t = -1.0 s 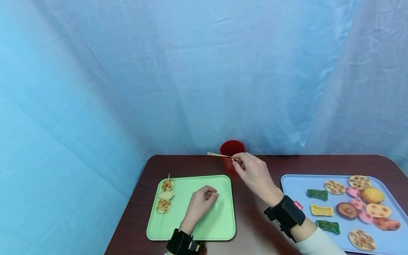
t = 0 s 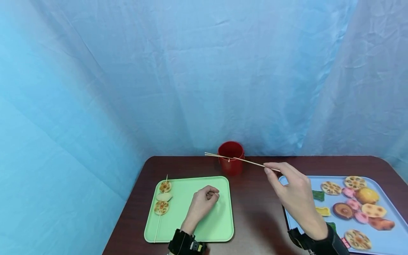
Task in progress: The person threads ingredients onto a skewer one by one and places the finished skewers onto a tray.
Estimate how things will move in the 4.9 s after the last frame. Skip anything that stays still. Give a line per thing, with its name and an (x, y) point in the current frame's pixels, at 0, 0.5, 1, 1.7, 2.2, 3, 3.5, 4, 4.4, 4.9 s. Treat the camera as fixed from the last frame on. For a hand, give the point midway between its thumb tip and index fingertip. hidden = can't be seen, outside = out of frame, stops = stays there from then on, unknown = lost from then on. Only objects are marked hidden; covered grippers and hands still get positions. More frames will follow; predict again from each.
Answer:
wooden skewer: (256, 164) (266, 167) (264, 166) (238, 171) (232, 172) (243, 169) (243, 177) (244, 182) (242, 185) (242, 186)
green pepper piece: (331, 227) (331, 227) (331, 227) (331, 227) (331, 227) (331, 227) (331, 227) (331, 227) (323, 225) (324, 228)
left hand: (220, 193) (224, 192) (243, 185) (251, 176) (252, 177) (239, 187) (235, 191) (233, 194) (231, 196) (232, 197)
right hand: (266, 168) (282, 175) (291, 176) (275, 181) (267, 182) (296, 182) (311, 199) (323, 217) (321, 225) (321, 227)

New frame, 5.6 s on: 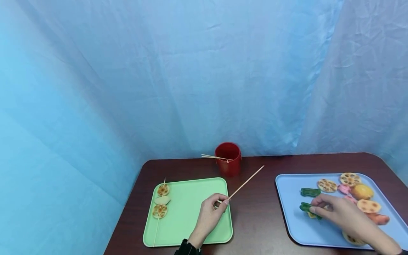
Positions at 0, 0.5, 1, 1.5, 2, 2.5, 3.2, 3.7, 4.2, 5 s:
wooden skewer: (240, 188) (244, 192) (250, 199) (251, 199) (251, 199) (252, 200) (254, 200) (261, 196) (264, 192) (261, 192)
green pepper piece: (309, 209) (299, 190) (291, 183) (284, 183) (281, 184) (279, 184) (276, 185) (270, 190) (262, 196) (255, 201)
left hand: (230, 200) (233, 203) (236, 207) (237, 208) (237, 209) (239, 209) (244, 208) (250, 207) stops
right hand: (311, 208) (302, 187) (295, 180) (287, 179) (285, 180) (283, 182) (280, 182) (273, 187) (265, 192) (262, 194)

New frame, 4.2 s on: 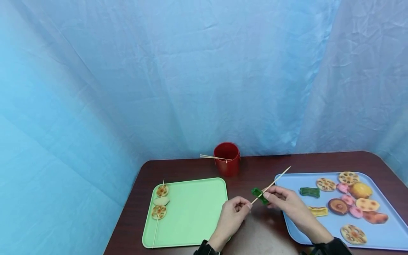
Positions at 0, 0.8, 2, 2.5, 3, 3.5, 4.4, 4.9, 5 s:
wooden skewer: (263, 192) (260, 191) (250, 192) (249, 192) (249, 192) (249, 194) (255, 205) stops
green pepper piece: (261, 196) (253, 201) (244, 202) (243, 202) (243, 202) (242, 203) (247, 213) stops
yellow pepper piece: (318, 211) (318, 211) (318, 211) (313, 212) (312, 212) (303, 200) (287, 183) stops
left hand: (252, 205) (251, 205) (242, 206) (241, 206) (241, 206) (241, 207) (244, 216) stops
right hand: (264, 192) (261, 194) (312, 206) (313, 209) (314, 207) (303, 197) (291, 179) stops

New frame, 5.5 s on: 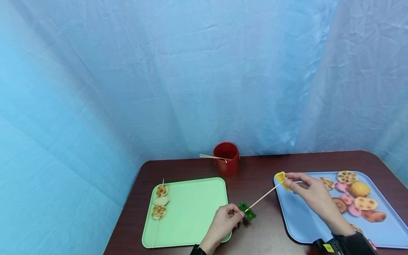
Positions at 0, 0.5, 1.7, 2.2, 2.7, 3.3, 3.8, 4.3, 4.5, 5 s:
wooden skewer: (255, 203) (255, 204) (260, 199) (262, 196) (262, 195) (257, 196) (253, 194) (249, 194) stops
green pepper piece: (247, 212) (247, 212) (252, 208) (254, 206) (254, 205) (251, 204) (246, 203) (244, 203) stops
yellow pepper piece: (283, 181) (285, 181) (273, 188) (268, 191) (261, 195) (256, 197) (251, 196) (249, 196) stops
left hand: (245, 215) (245, 215) (250, 211) (251, 209) (252, 208) (248, 207) (243, 207) (241, 206) stops
right hand: (285, 176) (288, 175) (276, 183) (270, 186) (264, 192) (276, 184) (297, 179) (307, 182) (307, 186) (308, 190)

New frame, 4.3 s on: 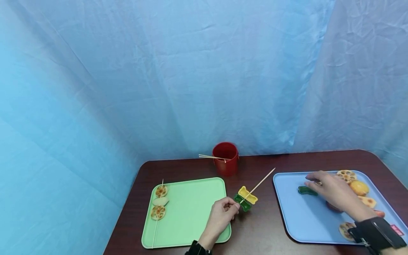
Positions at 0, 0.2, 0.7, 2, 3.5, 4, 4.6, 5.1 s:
wooden skewer: (249, 194) (248, 194) (247, 195) (249, 196) (254, 201) (254, 201) (254, 199) (255, 197)
yellow pepper piece: (248, 196) (247, 196) (246, 196) (248, 197) (251, 203) (252, 203) (253, 201) (253, 199)
green pepper piece: (307, 191) (305, 190) (306, 190) (296, 187) (284, 177) (280, 180) (275, 182) (267, 186)
right hand: (306, 181) (306, 185) (307, 189) (297, 188) (284, 176) (281, 177) (279, 179) (272, 184)

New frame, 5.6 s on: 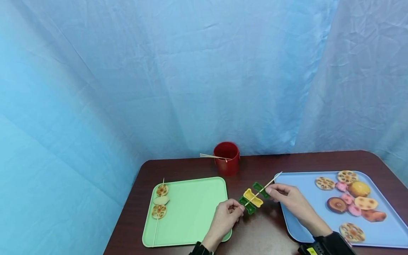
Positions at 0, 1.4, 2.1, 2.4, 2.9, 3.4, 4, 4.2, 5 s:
wooden skewer: (255, 196) (214, 200) (187, 204) (177, 207) (174, 211) stops
green pepper piece: (247, 205) (209, 206) (187, 209) (176, 211) (174, 213) stops
yellow pepper piece: (253, 198) (215, 199) (189, 200) (179, 203) (174, 205) stops
green pepper piece: (261, 191) (220, 191) (192, 191) (180, 194) (177, 197) stops
left hand: (245, 208) (208, 209) (187, 213) (177, 215) (174, 219) (177, 209) (218, 171) (227, 163) (225, 161)
right hand: (266, 188) (276, 187) (278, 189) (278, 189) (278, 190) (278, 190) (281, 193) stops

